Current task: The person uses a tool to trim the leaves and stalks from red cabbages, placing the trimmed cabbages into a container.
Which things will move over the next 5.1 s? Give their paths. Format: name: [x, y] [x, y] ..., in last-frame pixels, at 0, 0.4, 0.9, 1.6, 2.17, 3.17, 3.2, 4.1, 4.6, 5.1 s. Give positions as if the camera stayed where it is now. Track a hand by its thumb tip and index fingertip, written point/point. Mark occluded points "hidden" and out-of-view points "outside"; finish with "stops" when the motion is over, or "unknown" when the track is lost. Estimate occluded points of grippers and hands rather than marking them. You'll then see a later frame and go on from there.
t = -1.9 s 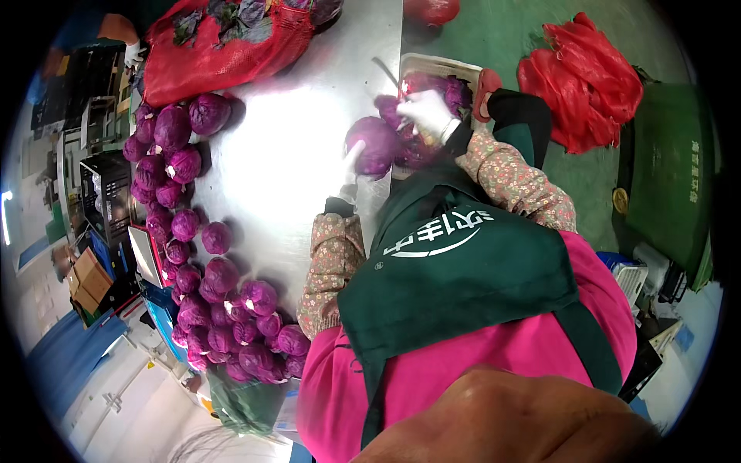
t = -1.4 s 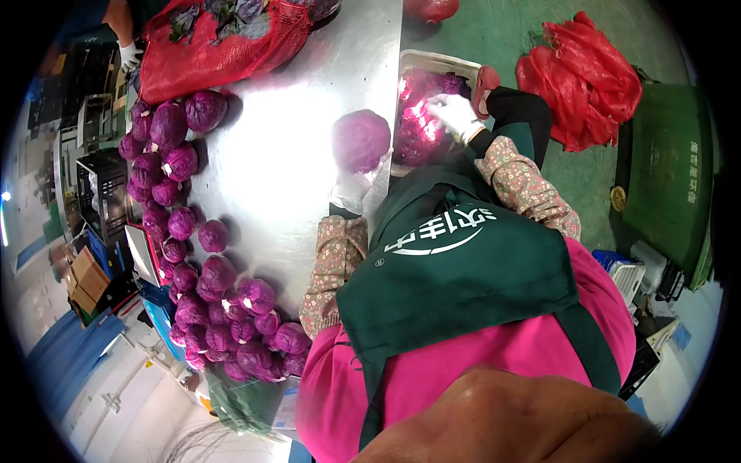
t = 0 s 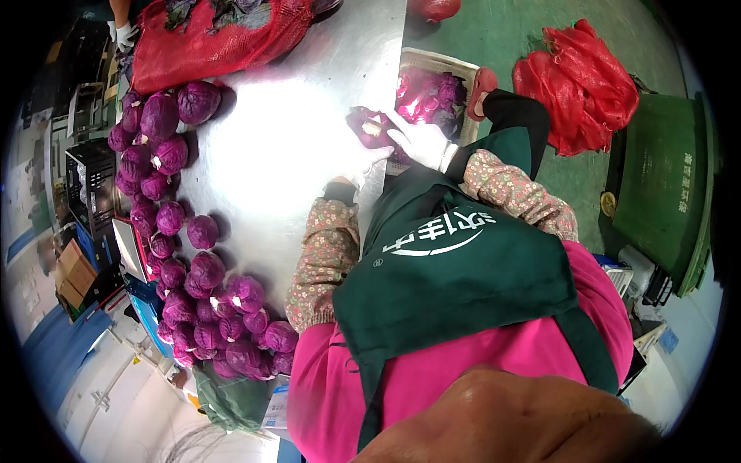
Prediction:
red cabbage: [374, 132] [371, 129] [367, 137] [355, 136] [356, 152] [358, 163] [359, 162] [376, 167] [356, 160] [218, 247]
trimming knife: [377, 115] [367, 115] [441, 83] [415, 96] [391, 108] [368, 138] [371, 138] [366, 106] [432, 59] [395, 105]
left hand: [392, 151]/[357, 118] [390, 145]/[353, 117] [383, 157]/[345, 123] [375, 149]/[351, 126] [371, 175]/[336, 147] [376, 179]/[345, 155] [376, 179]/[345, 155] [357, 154]/[366, 138] [338, 158]/[359, 148] [211, 243]/[212, 245]
right hand: [393, 135]/[389, 112] [382, 130]/[382, 105] [439, 87]/[443, 82] [376, 142]/[370, 112] [414, 122]/[409, 103] [375, 151]/[382, 152] [378, 149]/[383, 150] [376, 143]/[377, 137] [429, 84]/[432, 75] [419, 111]/[416, 101]

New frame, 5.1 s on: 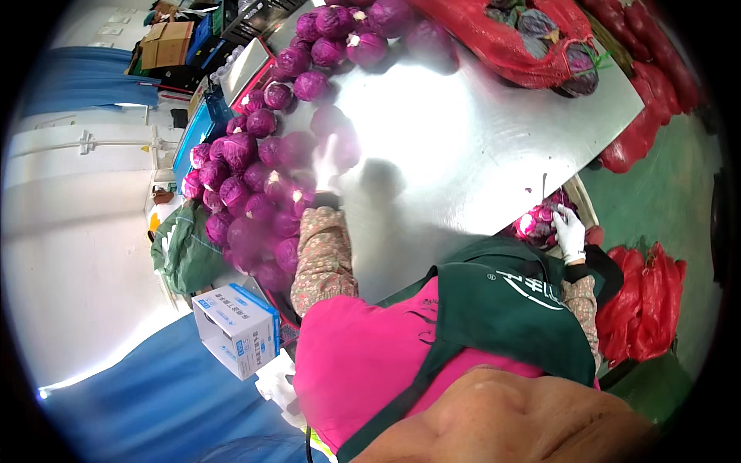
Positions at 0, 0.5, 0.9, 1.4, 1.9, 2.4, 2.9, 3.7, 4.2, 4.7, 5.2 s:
red cabbage: [337, 145] [292, 93] [282, 90] [282, 90] [282, 90] [282, 90] [282, 90] [282, 90] [282, 90] [282, 90] hidden
red cabbage with dark outer leaves: [535, 46] [535, 46] [535, 46] [535, 46] [514, 66] [523, 71] [545, 61] [528, 161] [516, 169] [493, 176] [497, 189]
trimming knife: [545, 194] [545, 198] [553, 228] [551, 205] [587, 160] [581, 136] [572, 106] [555, 162] [539, 200] [525, 179] [580, 206]
red mesh sack of cabbages: [515, 35] [515, 35] [515, 35] [515, 35] [498, 3] [495, 7] [493, 23] stops
left hand: [335, 136]/[327, 138] [304, 104]/[273, 109] [306, 87]/[280, 88] [534, 20]/[533, 13] [522, 80]/[497, 58] [524, 86]/[500, 58] [540, 91]/[528, 35] [493, 152]/[485, 111] [519, 185]/[505, 147] [486, 198]/[474, 156] [493, 214]/[501, 164]
right hand: [555, 214]/[558, 206] [546, 217]/[552, 214] [550, 232]/[556, 229] [549, 226]/[555, 219] [575, 180]/[586, 170] [525, 55]/[537, 74] [570, 73]/[570, 65] [537, 168]/[552, 165] [529, 209]/[541, 192] [515, 189]/[516, 192] [572, 206]/[572, 212]

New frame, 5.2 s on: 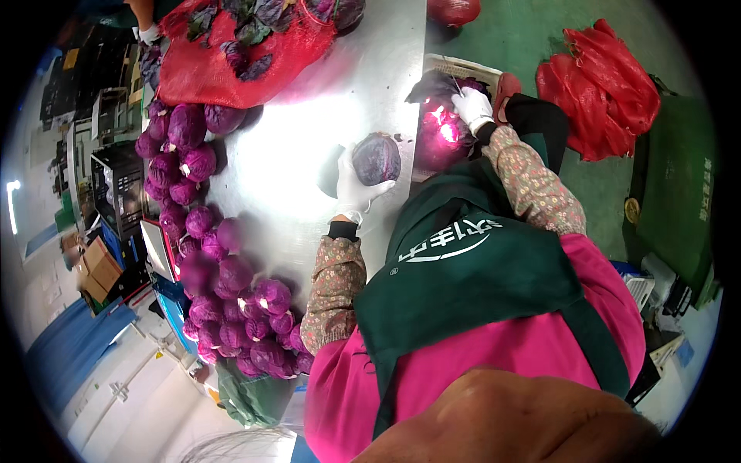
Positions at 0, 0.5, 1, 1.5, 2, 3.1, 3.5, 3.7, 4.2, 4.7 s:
red cabbage with dark outer leaves: [375, 160] [357, 133] [361, 139] [363, 133] [384, 133] [388, 139] stops
trimming knife: [457, 88] [399, 122] [382, 128] [386, 121] [409, 113] [393, 126] [387, 131] [386, 130] [397, 118] [397, 124]
left hand: [390, 183]/[354, 143] [375, 136]/[349, 122] [368, 142]/[353, 127] [373, 141]/[354, 119] [386, 126]/[384, 120] [407, 155]/[373, 123] [409, 161]/[383, 132] [407, 161]/[382, 129] [407, 158]/[375, 126] [407, 159]/[378, 122]
right hand: [451, 97]/[457, 100] [404, 136]/[409, 131] [387, 137]/[392, 138] [392, 128]/[384, 110] [418, 137]/[413, 106] [438, 120]/[441, 114] [404, 141]/[398, 119] [403, 139]/[395, 120] [409, 133]/[417, 117] [403, 140]/[403, 125]

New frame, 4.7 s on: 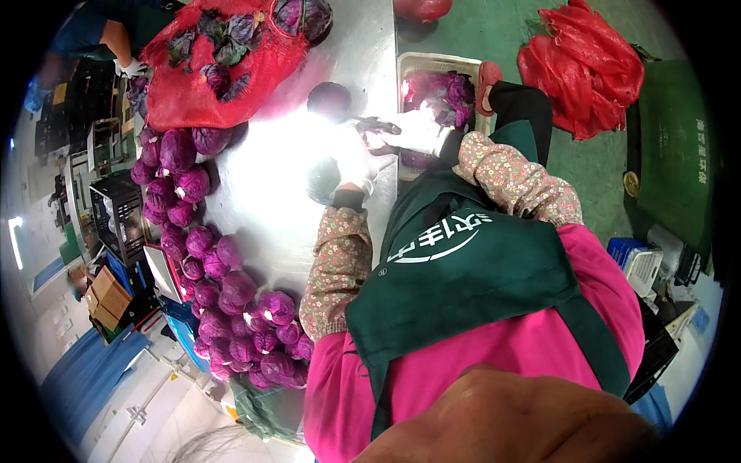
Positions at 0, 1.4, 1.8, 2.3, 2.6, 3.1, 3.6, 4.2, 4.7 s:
trimming knife: [376, 124] [383, 123] [356, 135] [366, 121] [372, 113] [378, 110] [355, 128] hidden hidden
left hand: [391, 158]/[358, 124] [388, 162]/[342, 132] [389, 159]/[357, 133] [389, 153]/[350, 124] [387, 156]/[345, 118] [385, 150]/[344, 123] [387, 150]/[361, 132] [385, 155]/[349, 134] [383, 152]/[352, 135]
right hand: [383, 139]/[383, 124] [385, 133]/[386, 126] [377, 139]/[369, 119] [419, 101]/[431, 90] [387, 134]/[393, 122] [395, 124]/[392, 108] [376, 133]/[370, 114] [380, 142]/[380, 112] [390, 125]/[384, 108]

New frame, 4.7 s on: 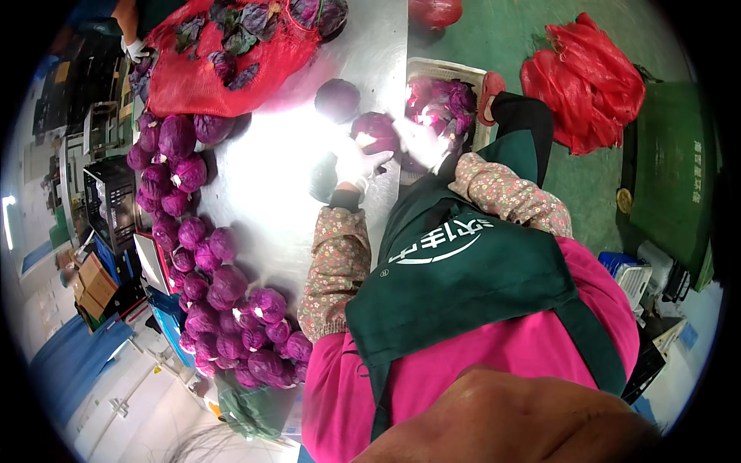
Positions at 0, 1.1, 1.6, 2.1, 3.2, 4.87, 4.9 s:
red cabbage with dark outer leaves: [374, 137] [375, 149] [375, 155] [374, 158] [381, 135] [360, 163] [360, 163]
left hand: [387, 154]/[356, 135] [389, 160]/[352, 144] [385, 157]/[357, 142] [380, 162]/[356, 149] [400, 153]/[372, 122] [374, 180]/[329, 153] [373, 179]/[330, 154]
right hand: [396, 127]/[391, 111] [398, 144]/[400, 143] [390, 144]/[391, 134] [400, 149]/[401, 132] [405, 137]/[409, 131] [424, 127]/[431, 121] [423, 129]/[432, 123]

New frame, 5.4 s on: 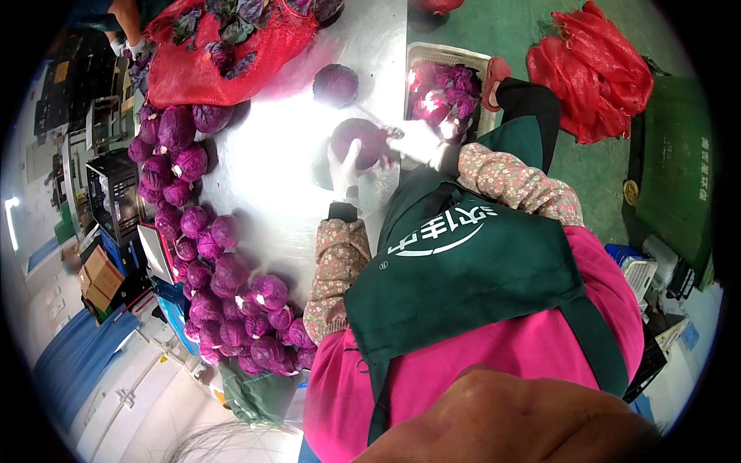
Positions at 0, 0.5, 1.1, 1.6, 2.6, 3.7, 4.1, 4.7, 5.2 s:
red cabbage with dark outer leaves: [357, 144] [383, 147] [379, 145] [380, 143] [382, 145] [380, 145] [373, 143] [376, 144] [384, 148]
trimming knife: [391, 131] [380, 118] [384, 116] [386, 115] [428, 104] [383, 113] [390, 109] [400, 103] [406, 111]
left hand: [358, 141]/[343, 135] [382, 139]/[371, 130] [374, 143]/[370, 133] [364, 136]/[373, 131] [352, 144]/[377, 141] [381, 158]/[375, 140] [378, 156]/[355, 136] [396, 162]/[348, 132] [403, 168]/[357, 133]
right hand: [389, 140]/[391, 132] [395, 141]/[402, 128] [429, 115]/[440, 109] [400, 145]/[403, 123] [435, 116]/[441, 97] [391, 135]/[395, 117] [432, 109]/[442, 109] [405, 110]/[415, 112] [399, 133]/[408, 136]

